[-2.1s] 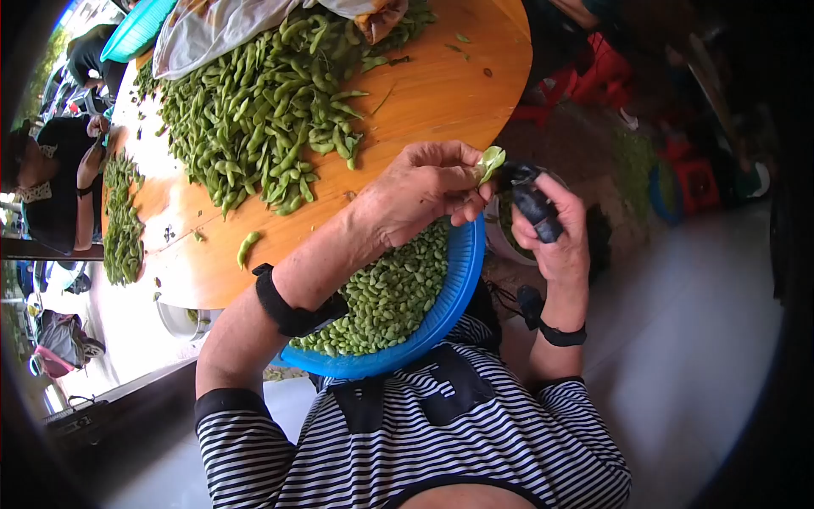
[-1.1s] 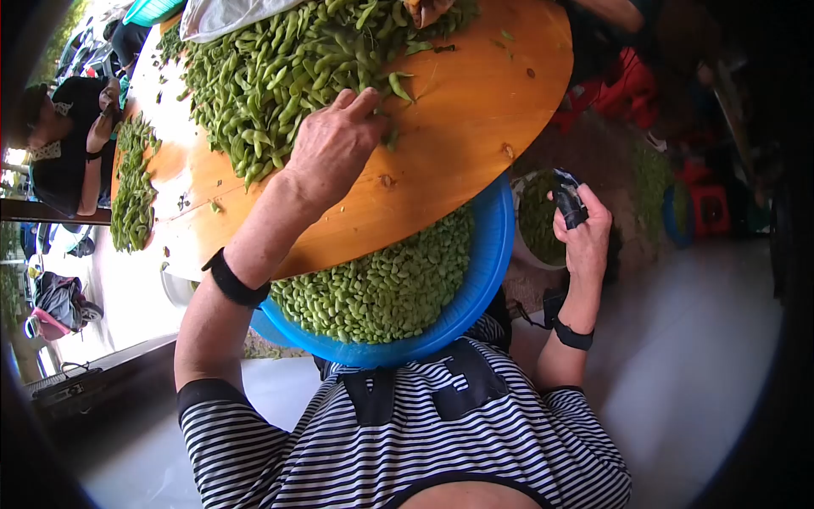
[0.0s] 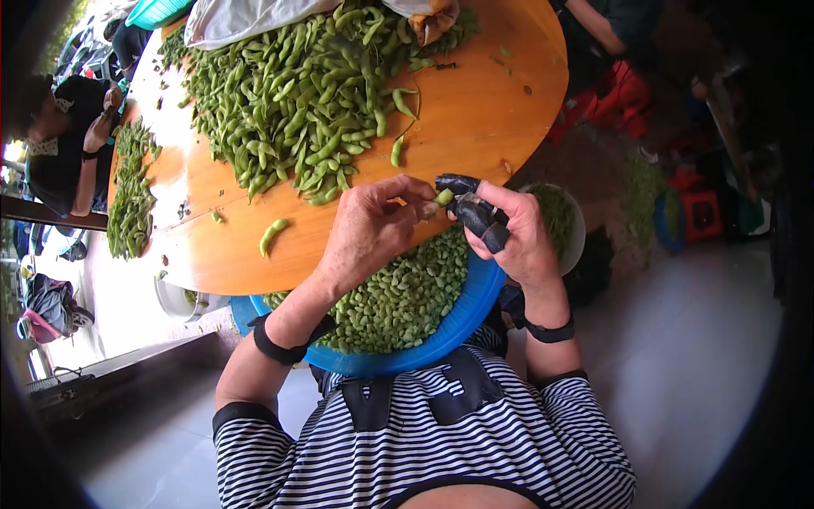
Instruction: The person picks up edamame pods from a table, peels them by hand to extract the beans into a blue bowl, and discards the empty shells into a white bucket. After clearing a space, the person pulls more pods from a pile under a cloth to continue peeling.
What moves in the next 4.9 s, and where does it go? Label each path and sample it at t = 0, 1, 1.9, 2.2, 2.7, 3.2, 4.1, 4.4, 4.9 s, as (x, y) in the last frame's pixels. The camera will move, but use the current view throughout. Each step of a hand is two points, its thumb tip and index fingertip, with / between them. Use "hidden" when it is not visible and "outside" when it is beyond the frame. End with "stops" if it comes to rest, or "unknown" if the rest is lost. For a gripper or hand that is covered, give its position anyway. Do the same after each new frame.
green edamame pod with stem: (443, 197) (455, 134) (407, 217) (374, 253) (377, 262) (359, 239) (363, 241) (361, 241) (396, 237)
left hand: (408, 214)/(430, 202) (445, 145)/(431, 114) (395, 227)/(401, 229) (366, 262)/(376, 263) (369, 271)/(377, 270) (352, 247)/(357, 250) (352, 248)/(360, 250) (349, 250)/(358, 248) (378, 244)/(390, 245)
right hand: (467, 226)/(455, 214) (500, 172)/(488, 158) (694, 316)/(621, 361) (683, 286)/(585, 332) (685, 386)/(616, 395) (618, 418)/(514, 353) (627, 326)/(577, 252) (629, 323)/(586, 250) (428, 246)/(416, 223)

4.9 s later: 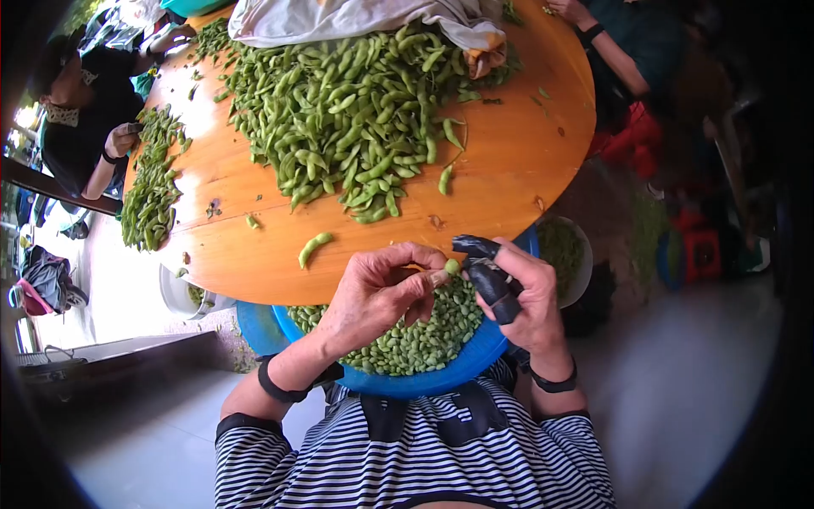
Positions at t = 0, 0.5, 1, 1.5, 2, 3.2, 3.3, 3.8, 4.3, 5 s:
green edamame pod with stem: (452, 267) (468, 265) (477, 281) (473, 282) (483, 287) hidden hidden hidden hidden hidden
slender green edamame pod: (445, 179) (445, 179) (445, 179) (445, 179) (445, 179) (501, 244) (499, 258) (484, 277) (476, 284) (466, 282)
left hand: (435, 273)/(444, 273) (452, 272)/(458, 271) (481, 291)/(477, 281) (462, 273)/(471, 284) (459, 285)/(480, 280) (484, 249)/(490, 245) (490, 261)/(489, 265) (469, 278)/(470, 279) (475, 298)/(461, 292) (459, 287)/(466, 282)
right hand: (481, 278)/(471, 255) (490, 293)/(491, 288) (498, 294)/(484, 282) (487, 306)/(492, 291) (497, 310)/(501, 285) (532, 277)/(524, 269) (518, 283)/(504, 277) (520, 286)/(489, 284) (491, 308)/(494, 305) (483, 317)/(489, 300)

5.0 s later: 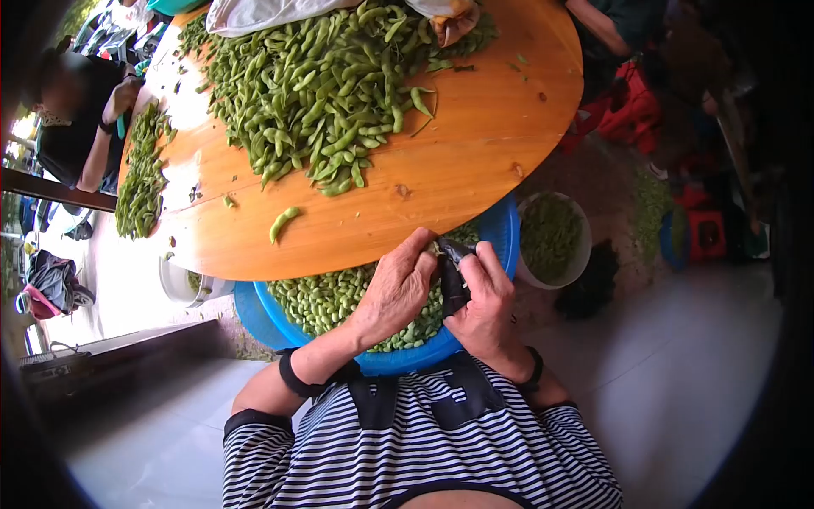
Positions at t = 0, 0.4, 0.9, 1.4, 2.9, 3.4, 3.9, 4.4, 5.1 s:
slender green edamame pod: (435, 252) (435, 254) (562, 215) hidden hidden hidden hidden hidden hidden
green edamame pod: hidden hidden hidden (398, 140) (468, 237) (447, 233) (445, 237) (448, 244) hidden
left hand: (427, 257)/(436, 252) (434, 262)/(445, 252) (418, 279)/(437, 275) (389, 147)/(387, 138) (468, 248)/(461, 238) (445, 238)/(467, 223) (444, 254)/(457, 241) (439, 247)/(452, 258) (395, 127)/(418, 113)
right hand: (454, 289)/(457, 270) (457, 284)/(463, 264) (571, 252)/(574, 236) (561, 247)/(561, 231) (487, 266)/(485, 250) (460, 273)/(470, 256) (467, 269)/(471, 250) (471, 264)/(474, 256) (590, 255)/(590, 233)

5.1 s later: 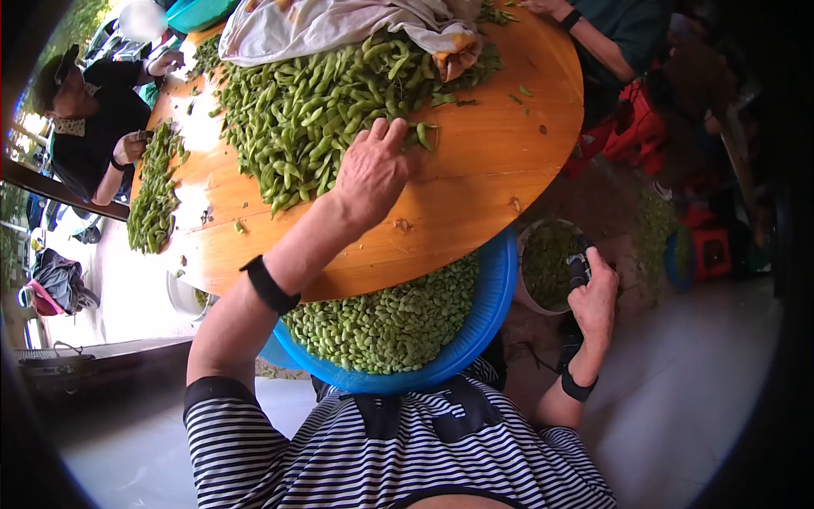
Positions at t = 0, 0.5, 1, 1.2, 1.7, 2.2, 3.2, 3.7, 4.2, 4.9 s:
plump green edamame pod: hidden (424, 193) (457, 255) (463, 257) (469, 268) (457, 280) (446, 303) (448, 303) (446, 306) (447, 268)
left hand: (397, 164)/(419, 150) (424, 206)/(433, 198) (447, 266)/(447, 264) (447, 272)/(447, 269) (447, 277)/(449, 272) (464, 284)/(459, 273) (454, 286)/(445, 288) (452, 286)/(445, 291) (445, 293)/(447, 289) (441, 277)/(455, 271)
right hand: (585, 284)/(585, 263) (512, 271)/(506, 256) (472, 285)/(465, 280) (472, 288)/(472, 289) (483, 286)/(481, 297) (477, 307)/(475, 291) (477, 311)/(483, 300) (474, 312)/(478, 304) (468, 320)/(479, 308) (468, 297)/(474, 290)

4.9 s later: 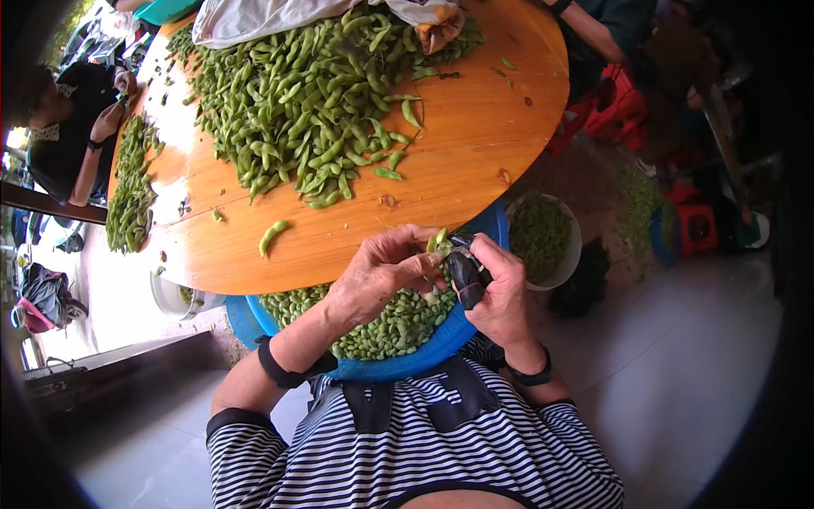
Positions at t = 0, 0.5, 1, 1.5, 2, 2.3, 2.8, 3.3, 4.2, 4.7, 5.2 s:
plump green edamame pod: (439, 243) (443, 249) (441, 259) (454, 264) (451, 260) (439, 269) (412, 299) (496, 263) hidden hidden hidden
short green edamame pod: (396, 159) (396, 159) (396, 159) (396, 159) (396, 159) (396, 159) (396, 159) (396, 159) (446, 208) (440, 236) (442, 244)
left hand: (434, 253)/(447, 245) (431, 256)/(441, 253) (424, 267)/(438, 257) (432, 276)/(437, 260) (447, 264)/(447, 264) (433, 269)/(429, 269) (403, 280)/(402, 290) (437, 281)/(443, 279) (433, 206)/(432, 209) (434, 232)/(434, 240) (404, 290)/(404, 282)
right hand: (462, 272)/(468, 265) (471, 258)/(458, 269) (464, 277)/(471, 271) (481, 282)/(484, 268) (477, 291)/(475, 263) (475, 293)/(468, 272) (450, 283)/(450, 267) (499, 266)/(510, 251) (486, 247)/(475, 236) (464, 251)/(453, 252) (463, 286)/(455, 261)

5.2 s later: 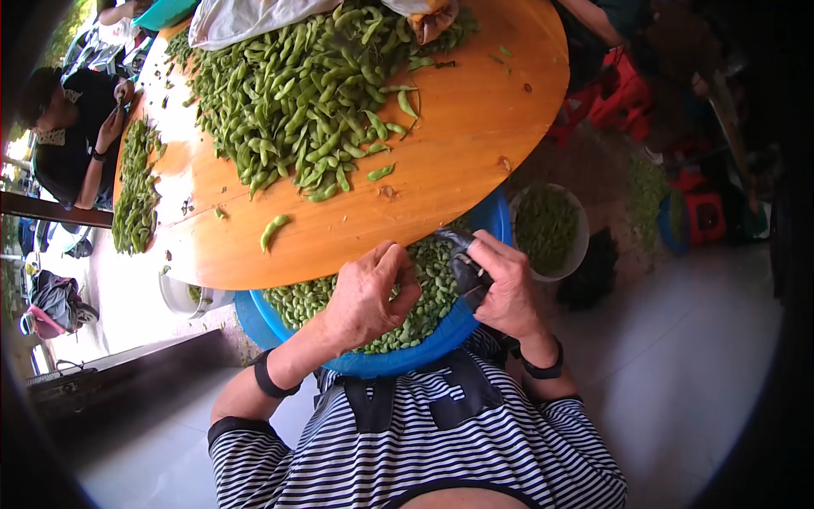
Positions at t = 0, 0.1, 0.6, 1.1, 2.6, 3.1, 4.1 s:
short green edamame pod: (439, 234) (440, 235) (441, 243) (576, 194) hidden hidden hidden
small green edamame pod: (380, 172) (380, 172) (380, 172) hidden (446, 227) hidden hidden
left hand: (403, 281)/(403, 273) (399, 281)/(397, 275) (423, 254)/(432, 250) (424, 187)/(427, 176) (434, 229)/(432, 234) (406, 281)/(408, 272) (361, 133)/(383, 113)
right hand: (463, 276)/(454, 250) (466, 275)/(458, 250) (458, 260)/(458, 240) (591, 203)/(596, 192) (467, 250)/(452, 243) (482, 271)/(475, 253) (584, 216)/(587, 197)

